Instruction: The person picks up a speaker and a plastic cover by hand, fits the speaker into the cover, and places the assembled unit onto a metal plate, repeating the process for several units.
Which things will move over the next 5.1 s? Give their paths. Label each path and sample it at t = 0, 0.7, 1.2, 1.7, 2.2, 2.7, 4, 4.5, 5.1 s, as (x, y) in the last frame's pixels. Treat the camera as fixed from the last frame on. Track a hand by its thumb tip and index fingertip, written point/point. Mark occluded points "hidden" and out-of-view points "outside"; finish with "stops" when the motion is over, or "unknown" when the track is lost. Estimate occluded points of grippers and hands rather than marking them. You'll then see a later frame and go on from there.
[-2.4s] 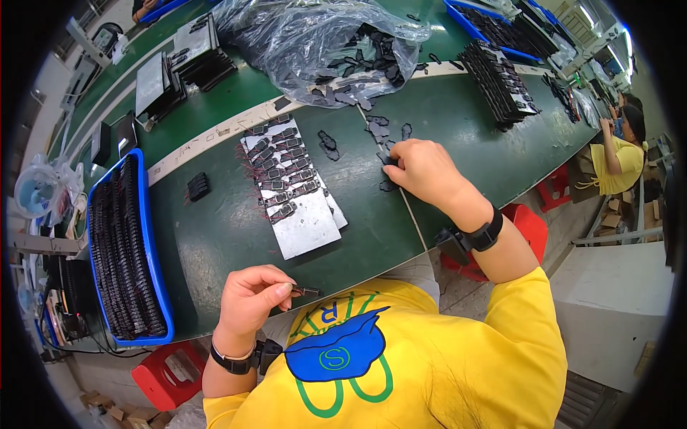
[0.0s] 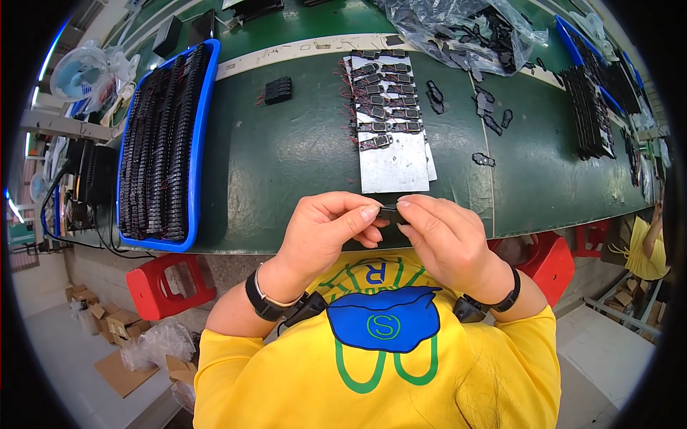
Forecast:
small black speaker with red wires: (389, 208) (389, 210) (381, 225) (383, 234) (389, 228) (395, 226) hidden hidden hidden
black plastic cover: (393, 217) (392, 218) (387, 226) (386, 234) (392, 228) (399, 226) hidden hidden hidden
row of assembled black speaker units: (278, 90) (278, 90) (278, 90) (278, 90) (278, 90) (278, 90) (281, 91) (292, 105) (294, 126)
small black speaker with red wires: (366, 54) (366, 54) (366, 54) (366, 54) (366, 54) (366, 54) (366, 54) (365, 54) (374, 132)
left hand: (366, 209)/(379, 206) (367, 213)/(378, 209) (366, 234)/(368, 220) (372, 237)/(372, 226) (380, 233)/(384, 215) (381, 236)/(384, 221) (269, 108)/(267, 101) (295, 121)/(298, 85) (322, 194)/(320, 144)
right hand: (411, 226)/(405, 206) (409, 227)/(405, 209) (402, 236)/(403, 213) (397, 239)/(401, 227) (398, 235)/(399, 222) (403, 235)/(403, 220) (439, 134)/(439, 113) (371, 56)/(368, 46) (381, 137)/(381, 123)

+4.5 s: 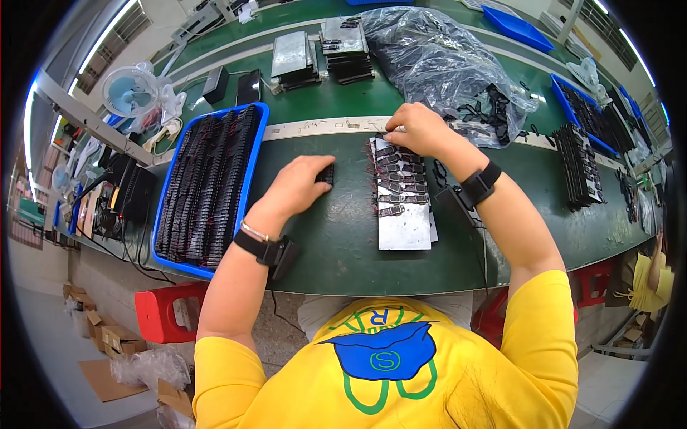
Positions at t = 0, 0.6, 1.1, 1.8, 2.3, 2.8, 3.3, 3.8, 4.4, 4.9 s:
row of assembled black speaker units: (325, 174) (330, 193) stops
small black speaker with red wires: (385, 135) (390, 203) (400, 278) (404, 272) (407, 274) (406, 271) (402, 271) (399, 268) (397, 279) (401, 272)
left hand: (326, 188)/(331, 158) (349, 248)/(349, 210) (388, 270)/(394, 262) (387, 278)/(392, 269) (388, 283)/(395, 275) (394, 283)/(401, 274) (387, 278)/(392, 268) (386, 269)/(391, 263) (386, 266)/(389, 271) (381, 261)/(382, 264)
right hand: (390, 137)/(388, 127) (396, 207)/(396, 196) (402, 287)/(401, 272) (404, 281)/(406, 265) (404, 283)/(407, 267) (407, 278)/(407, 263) (406, 282)/(410, 267) (407, 280)/(410, 268) (404, 287)/(409, 274) (484, 241)/(490, 223)

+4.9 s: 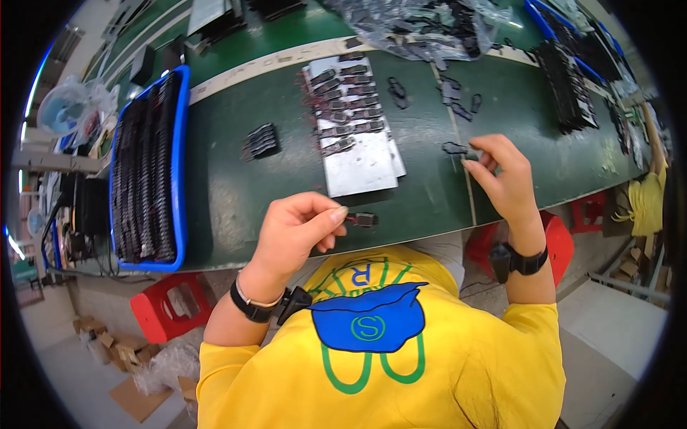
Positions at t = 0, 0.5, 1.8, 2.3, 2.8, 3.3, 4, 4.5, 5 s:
small black speaker with red wires: (364, 220) (357, 229) (355, 233) (350, 224) (364, 223) (367, 218) (366, 220) (368, 224) (368, 227)
black plastic cover: (455, 148) hidden (481, 161) (485, 147) (487, 169) (369, 227) (367, 226) (368, 229) (369, 232)
left hand: (337, 211)/(340, 214) (333, 220)/(336, 221) (332, 224)/(335, 225) (326, 215)/(328, 219) (344, 217)/(346, 220) (350, 210)/(358, 214) (350, 214)/(359, 219) (353, 217)/(362, 222) (354, 220)/(363, 227)
right hand: (464, 169)/(469, 147) (452, 153)/(443, 138) (491, 172)/(489, 162) (494, 158)/(493, 147) (482, 179)/(486, 163) (389, 235)/(384, 217) (390, 234)/(383, 217) (391, 235)/(383, 219) (389, 240)/(383, 225)

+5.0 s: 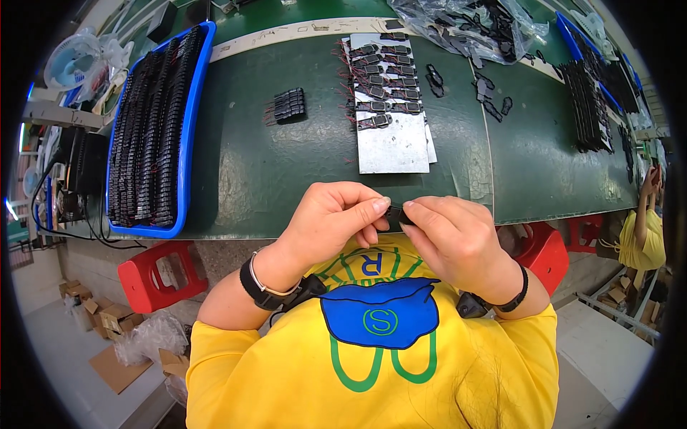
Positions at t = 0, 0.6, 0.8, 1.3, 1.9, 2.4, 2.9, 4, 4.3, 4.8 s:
small black speaker with red wires: (395, 210) (393, 214) (393, 216) (393, 218) (399, 219) (396, 215) (394, 216) (292, 123) (297, 122) (292, 121)
black plastic cover: (399, 214) (396, 216) (397, 217) (396, 218) (402, 219) (399, 215) (397, 216) (296, 123) (300, 122) (294, 122)
small black speaker with red wires: (376, 122) (376, 122) (376, 122) (376, 122) (376, 122) (376, 122) (376, 122) (376, 122) (375, 122) (389, 167)
left hand: (383, 200)/(389, 209) (384, 223)/(384, 212) (375, 224)/(374, 212) (378, 223)/(378, 212) (384, 227)/(382, 214) (384, 227)/(383, 213) (378, 222)/(380, 212) (284, 132)/(279, 123) (286, 126)/(277, 120) (330, 179)/(324, 161)
right hand: (415, 226)/(413, 210) (412, 225)/(411, 205) (408, 231)/(411, 199) (406, 228)/(409, 211) (408, 229)/(415, 212) (407, 223)/(415, 211) (400, 230)/(405, 213) (410, 184)/(419, 174) (391, 130)/(391, 114) (403, 180)/(404, 161)

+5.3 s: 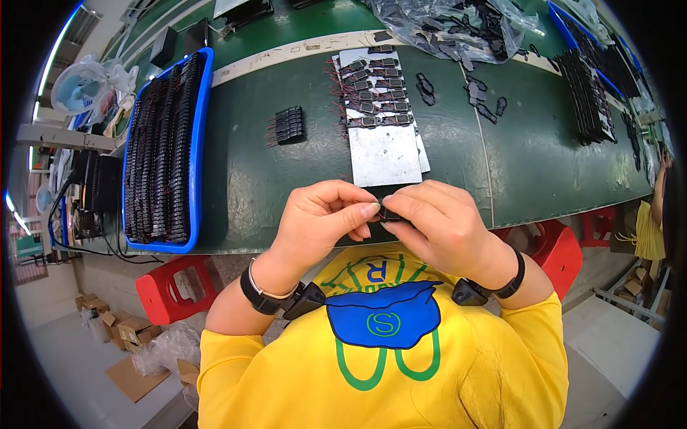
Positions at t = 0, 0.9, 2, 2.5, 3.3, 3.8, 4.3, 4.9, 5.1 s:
small black speaker with red wires: (386, 212) (393, 209) (378, 213) (373, 227) (372, 228) (381, 223) (391, 209) (393, 200) (394, 200)
black plastic cover: (486, 114) (486, 114) (486, 114) (478, 107) (487, 130) (496, 149) (499, 162) (397, 208) (396, 207)
left hand: (367, 207)/(371, 197) (374, 206)/(376, 193) (351, 200)/(356, 200) (348, 215)/(352, 212) (345, 220)/(349, 217) (355, 213)/(359, 210) (359, 199)/(365, 198) (371, 192)/(379, 195) (371, 193)/(381, 196)
right hand: (394, 223)/(394, 203) (403, 218)/(405, 203) (456, 167)/(467, 144) (476, 117)/(478, 104) (490, 137)/(484, 127) (501, 160)/(501, 149) (498, 177)/(499, 158) (410, 215)/(410, 200) (409, 218)/(410, 200)

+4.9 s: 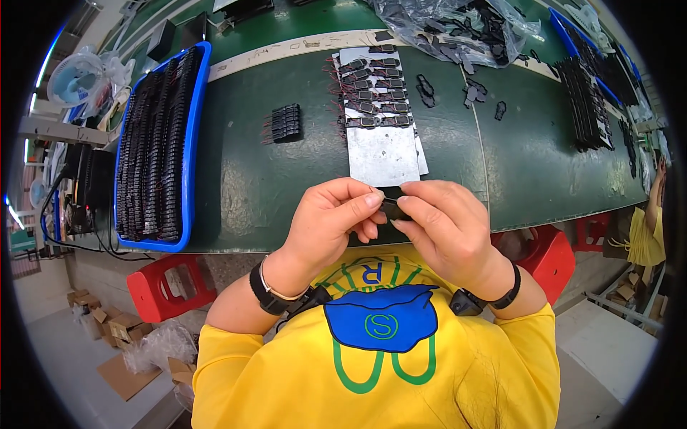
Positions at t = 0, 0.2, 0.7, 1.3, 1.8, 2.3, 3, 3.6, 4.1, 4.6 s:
small black speaker with red wires: (391, 202) (391, 202) (390, 204) (391, 213) (391, 215) (388, 223) (384, 233) (390, 206) (386, 216) (375, 240)
black plastic cover: (395, 210) (394, 209) (394, 212) (397, 219) (397, 220) (395, 224) (390, 233) (392, 211) (389, 220) (376, 244)
left hand: (368, 193)/(376, 197) (368, 194)/(378, 198) (368, 200)/(378, 202) (367, 208)/(376, 207) (371, 215)/(379, 210) (373, 235)/(370, 223) (377, 238)/(374, 226) (374, 196)/(374, 214) (366, 192)/(369, 219) (367, 245)/(372, 237)
right hand: (407, 218)/(408, 202) (406, 220)/(407, 202) (404, 217)/(404, 199) (404, 225)/(409, 206) (406, 226)/(408, 209) (402, 235)/(406, 209) (395, 240)/(398, 225) (404, 207)/(395, 200) (403, 214)/(403, 206) (383, 252)/(389, 244)

